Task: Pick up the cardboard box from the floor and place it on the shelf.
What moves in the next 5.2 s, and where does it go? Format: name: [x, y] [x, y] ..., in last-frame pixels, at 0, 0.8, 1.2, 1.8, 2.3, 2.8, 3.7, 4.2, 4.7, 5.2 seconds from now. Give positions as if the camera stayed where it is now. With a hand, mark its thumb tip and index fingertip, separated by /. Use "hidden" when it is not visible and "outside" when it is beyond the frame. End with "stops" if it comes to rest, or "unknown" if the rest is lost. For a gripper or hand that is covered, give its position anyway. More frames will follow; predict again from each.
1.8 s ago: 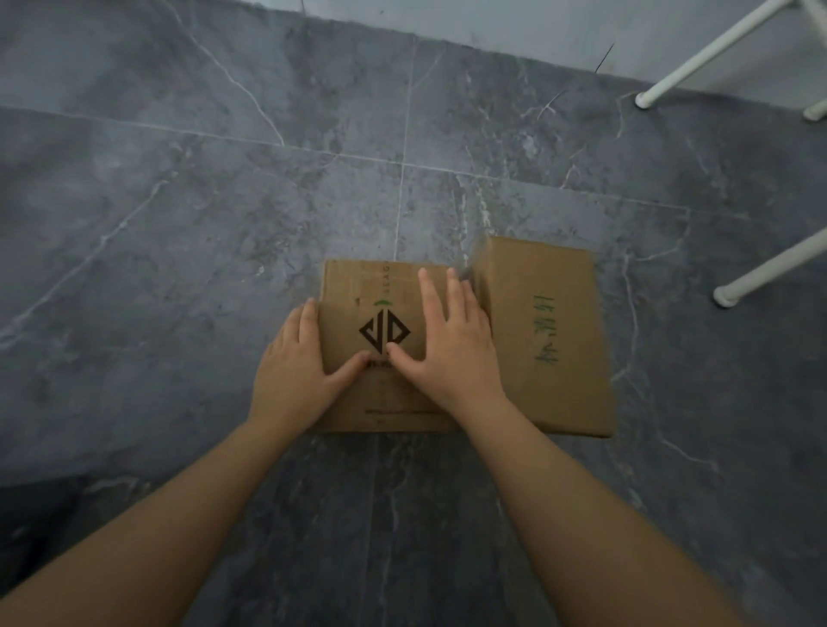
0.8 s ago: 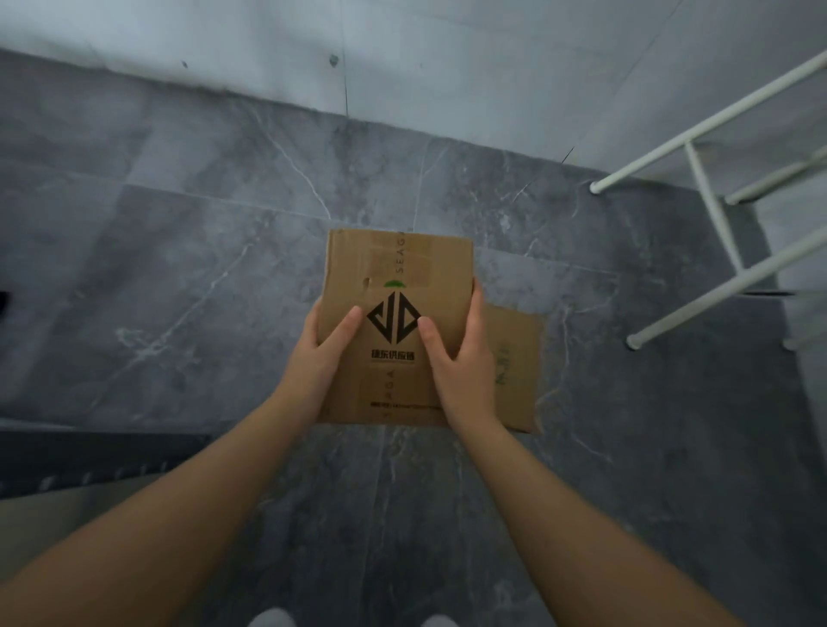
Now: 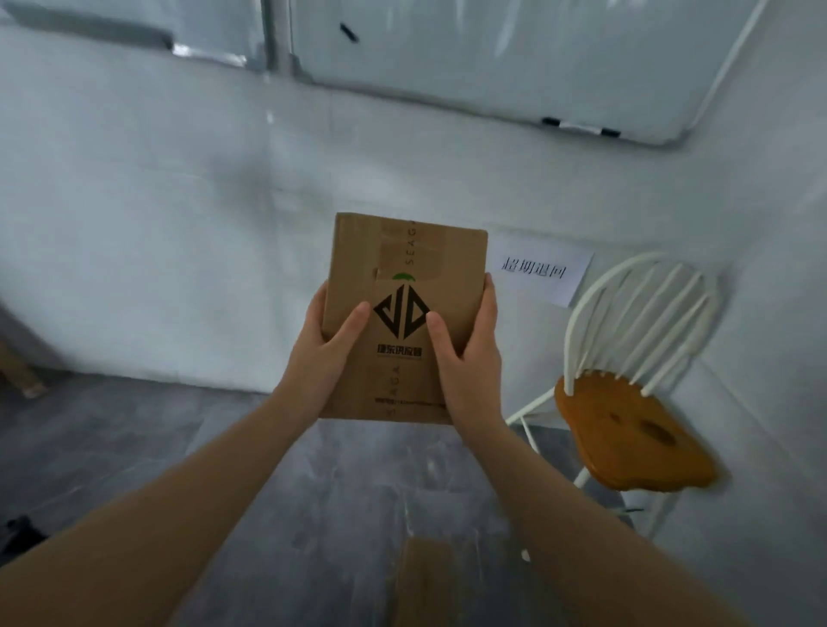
cardboard box with black diamond logo: [403, 318] outside hidden hidden hidden hidden hidden hidden hidden hidden
left hand: [365, 299]/[349, 278] outside outside unknown
right hand: [428, 309]/[489, 270] outside outside outside unknown

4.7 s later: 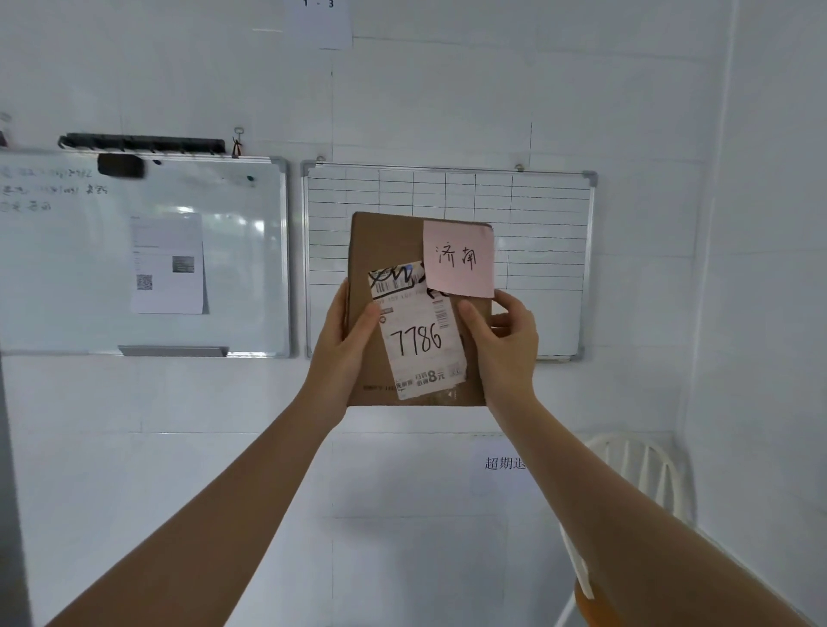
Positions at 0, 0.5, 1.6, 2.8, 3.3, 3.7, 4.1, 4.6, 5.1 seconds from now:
cardboard box with black diamond logo: [420, 310] [381, 312] hidden hidden hidden hidden hidden hidden hidden
left hand: [378, 302]/[359, 277] [327, 304]/[318, 278] unknown
right hand: [464, 300]/[486, 289] [415, 305]/[441, 266] outside unknown

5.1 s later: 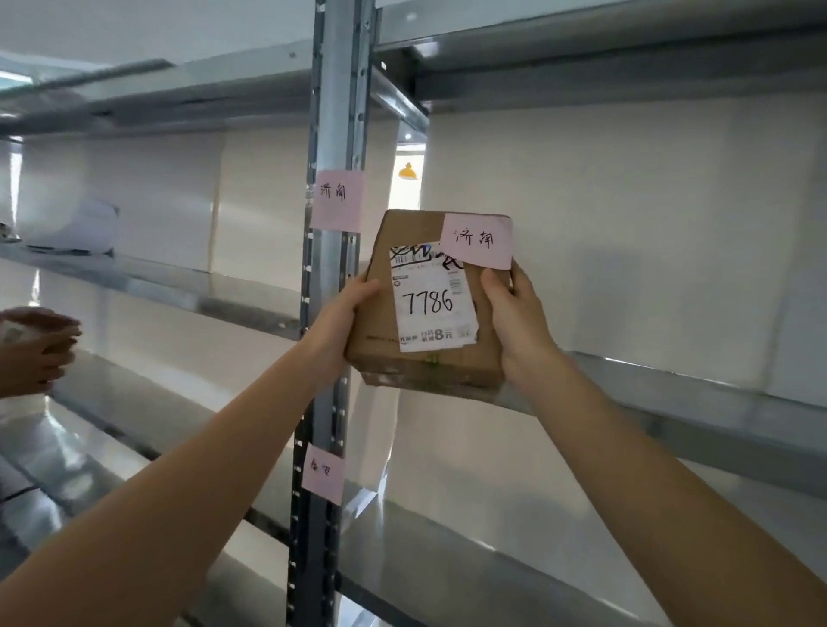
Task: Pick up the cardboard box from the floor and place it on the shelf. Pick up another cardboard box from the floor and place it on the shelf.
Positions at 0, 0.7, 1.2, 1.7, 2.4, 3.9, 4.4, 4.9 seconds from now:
cardboard box with black diamond logo: [432, 303] [425, 319] [424, 322] [448, 317] [444, 316] hidden hidden hidden
left hand: [382, 280]/[390, 277] [388, 265]/[404, 275] [398, 297]/[404, 287] [431, 335]/[437, 273] [496, 307]/[480, 251] unknown
right hand: [485, 266]/[493, 254] [485, 259]/[483, 245] [415, 313]/[437, 281] [483, 308]/[508, 283] [630, 324]/[676, 278] unknown

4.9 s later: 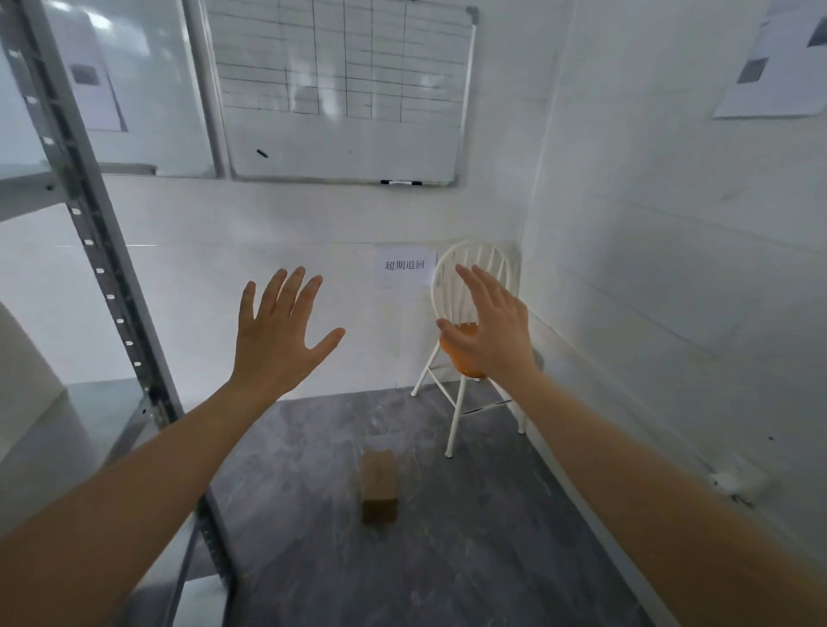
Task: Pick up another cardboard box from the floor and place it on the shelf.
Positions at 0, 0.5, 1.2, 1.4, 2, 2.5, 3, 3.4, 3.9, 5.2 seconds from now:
cardboard box with green handwriting: [379, 486] [379, 486] [379, 486] [379, 486] [380, 485] [381, 461] [364, 296] [354, 176] [361, 127] [364, 120]
left hand: [339, 326]/[313, 277] [352, 288]/[333, 268] [352, 347]/[342, 332] [355, 393]/[345, 382] [375, 471]/[368, 475] [374, 450]/[369, 451] [354, 285]/[346, 280] [344, 165]/[333, 157] [352, 120]/[334, 103] [342, 107]/[326, 85]
right hand: [438, 316]/[460, 264] [411, 274]/[423, 246] [391, 343]/[402, 328] [389, 388]/[399, 373] [383, 475]/[396, 468] [383, 451]/[394, 445] [369, 287]/[384, 276] [362, 171]/[381, 156] [369, 124]/[394, 102] [393, 111]/[401, 114]

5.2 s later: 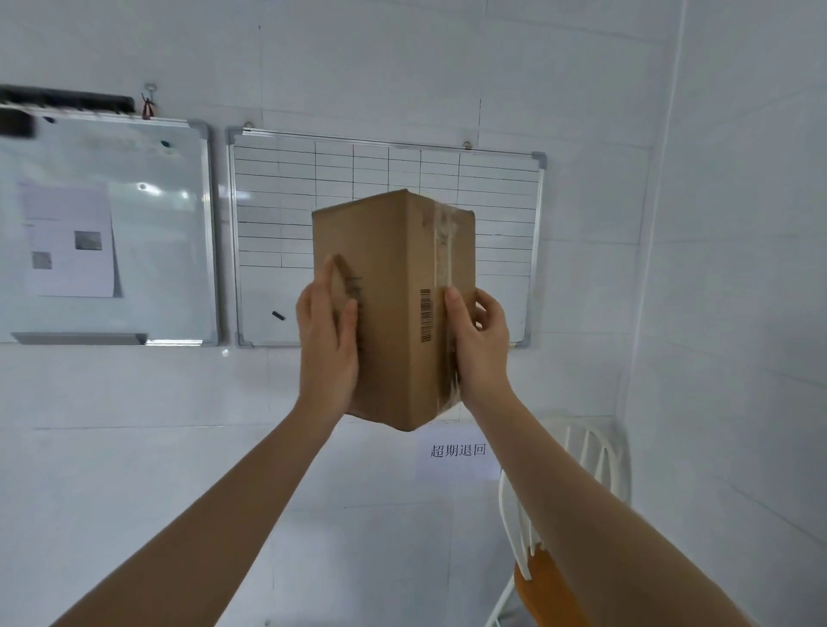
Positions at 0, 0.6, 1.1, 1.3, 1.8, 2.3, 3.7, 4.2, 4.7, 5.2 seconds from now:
cardboard box with green handwriting: [395, 308] [422, 310] [419, 293] [418, 300] [405, 306] [401, 310] [295, 331] [258, 342] [61, 453] hidden
left hand: [351, 289]/[325, 251] [404, 305]/[362, 270] [396, 291]/[364, 263] [394, 294]/[363, 268] [407, 307]/[350, 279] [439, 310]/[325, 271] [259, 309]/[261, 281] [204, 307]/[183, 269] outside unknown
right hand: [453, 288]/[466, 287] [434, 312]/[469, 268] [447, 303]/[480, 251] [448, 309]/[479, 258] [471, 299]/[469, 266] [461, 323]/[448, 277] [354, 306]/[362, 273] [305, 311]/[316, 270] [139, 381]/[142, 313] unknown

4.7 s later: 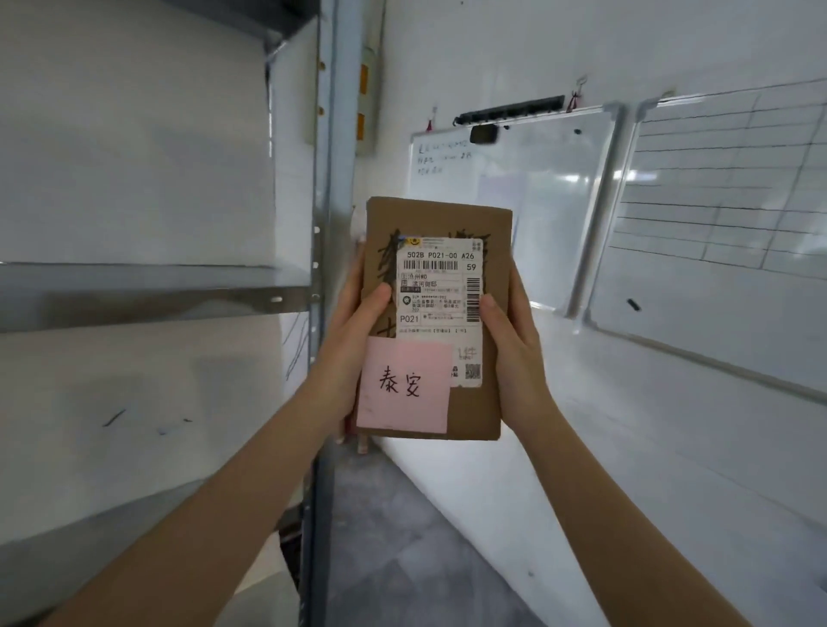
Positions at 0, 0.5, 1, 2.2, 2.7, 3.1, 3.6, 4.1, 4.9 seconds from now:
cardboard box with green handwriting: [433, 318] [101, 322] hidden hidden hidden hidden hidden hidden hidden
left hand: [389, 288]/[371, 247] outside unknown
right hand: [480, 297]/[498, 254] [169, 286]/[204, 221] unknown

